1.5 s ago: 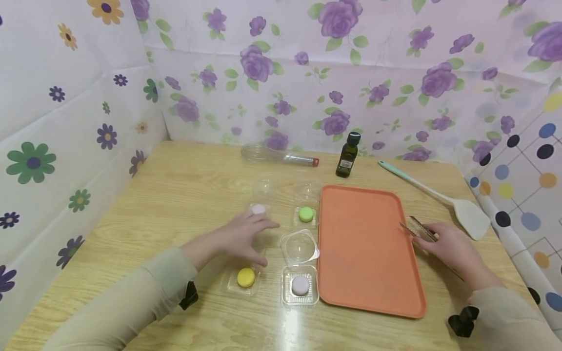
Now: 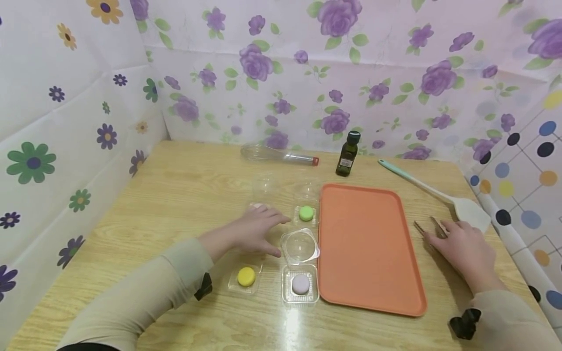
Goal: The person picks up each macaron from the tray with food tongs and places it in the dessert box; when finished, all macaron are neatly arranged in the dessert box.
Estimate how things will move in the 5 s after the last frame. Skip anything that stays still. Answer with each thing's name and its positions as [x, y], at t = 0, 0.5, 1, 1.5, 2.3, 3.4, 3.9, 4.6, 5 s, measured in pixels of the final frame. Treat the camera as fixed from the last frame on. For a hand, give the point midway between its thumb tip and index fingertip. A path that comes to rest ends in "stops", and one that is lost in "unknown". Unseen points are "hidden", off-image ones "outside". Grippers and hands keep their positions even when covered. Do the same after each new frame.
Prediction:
clear plastic dessert box lid: [299, 247] [299, 247] [299, 247] [300, 246] [301, 243] [300, 234] [299, 232] [297, 230] [296, 228]
left hand: [283, 234] [285, 236] [286, 238] [288, 241] [287, 234] [290, 229] [289, 228] stops
right hand: [423, 226] [359, 225] [316, 238] [303, 242] [304, 242] [304, 229] [304, 223] [303, 216] [303, 215]

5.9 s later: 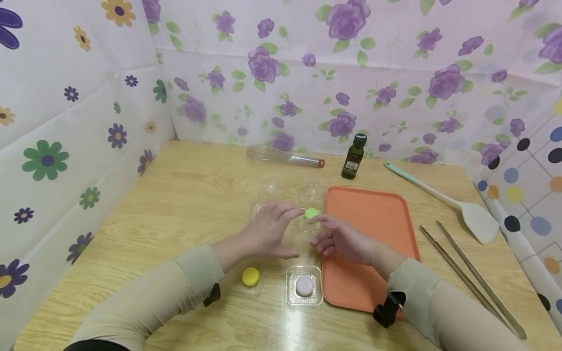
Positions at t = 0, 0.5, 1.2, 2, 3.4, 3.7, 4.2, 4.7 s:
clear plastic dessert box lid: [302, 232] [305, 234] [305, 263] [305, 280] [304, 275] stops
left hand: [297, 232] [299, 230] [299, 260] [296, 280] [293, 275] stops
right hand: [312, 220] [310, 231] [313, 261] [310, 279] [306, 275] stops

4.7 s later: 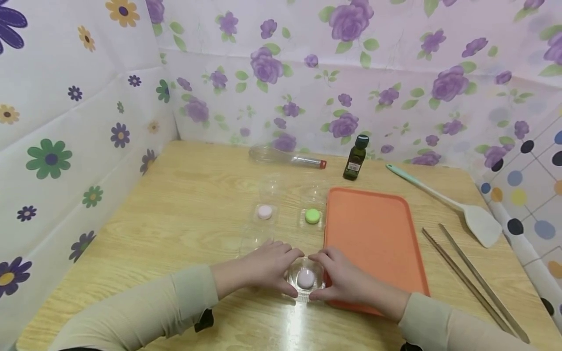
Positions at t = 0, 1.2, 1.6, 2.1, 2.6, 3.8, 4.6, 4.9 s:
clear plastic dessert box lid: [256, 242] [256, 242] [256, 242] [256, 242] [256, 242] [257, 241] [268, 234] [268, 236]
left hand: [296, 273] [295, 279] [295, 278] [285, 256] [262, 236] [249, 230] [260, 231] [260, 229]
right hand: [305, 274] [304, 276] [305, 276] [298, 257] [279, 238] [268, 229] [272, 232] [272, 232]

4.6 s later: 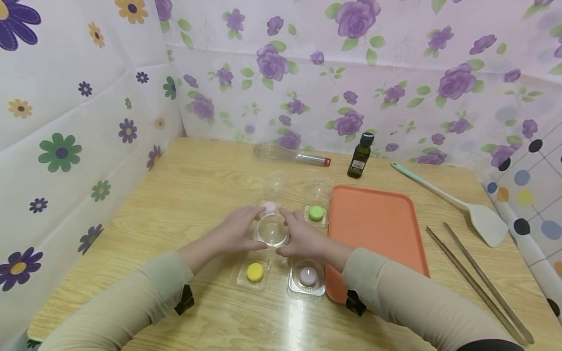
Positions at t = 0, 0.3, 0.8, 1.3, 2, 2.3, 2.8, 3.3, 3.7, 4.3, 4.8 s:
clear plastic dessert box lid: [272, 230] [272, 232] [267, 230] [265, 229] [264, 230] [264, 233] [263, 233] [264, 240] [261, 256] [253, 268] [250, 268]
left hand: [264, 227] [264, 225] [262, 226] [261, 225] [259, 225] [259, 229] [262, 228] [261, 235] [255, 251] [248, 265] [247, 263]
right hand: [276, 228] [276, 228] [274, 221] [272, 215] [271, 218] [273, 216] [269, 226] [267, 238] [265, 254] [258, 267] [255, 268]

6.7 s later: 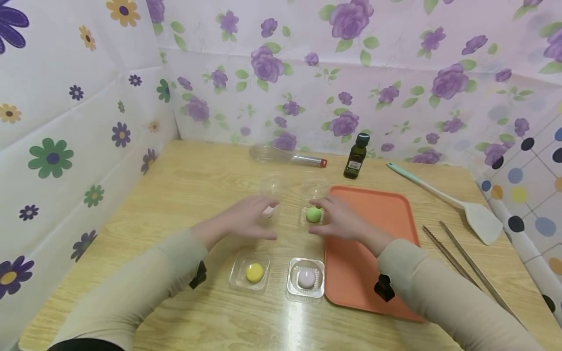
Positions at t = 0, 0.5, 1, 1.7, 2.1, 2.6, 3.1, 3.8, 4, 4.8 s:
left hand: [275, 216] [295, 195] [304, 186] [309, 188] [308, 183] [307, 183] [305, 185] [309, 182] [309, 183] [312, 191]
right hand: [305, 215] [321, 194] [327, 183] [320, 188] [322, 183] [318, 185] [319, 179] [320, 174] [318, 176] [320, 186]

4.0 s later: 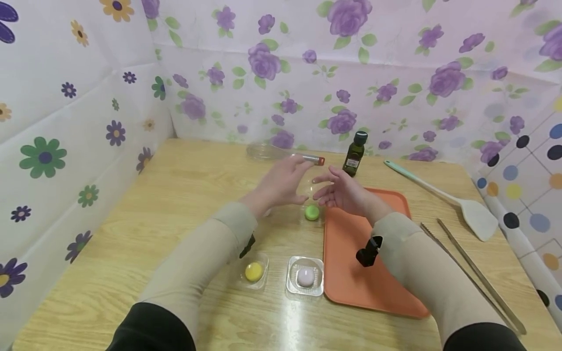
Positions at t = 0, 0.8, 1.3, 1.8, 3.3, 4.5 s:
clear plastic dessert box lid: [310, 184] [312, 189] [313, 193] [313, 203] [311, 212] [311, 212]
left hand: [307, 181] [310, 189] [311, 192] [309, 203] [291, 197] [265, 185]
right hand: [316, 174] [318, 184] [315, 193] [313, 203] [311, 201] [279, 185]

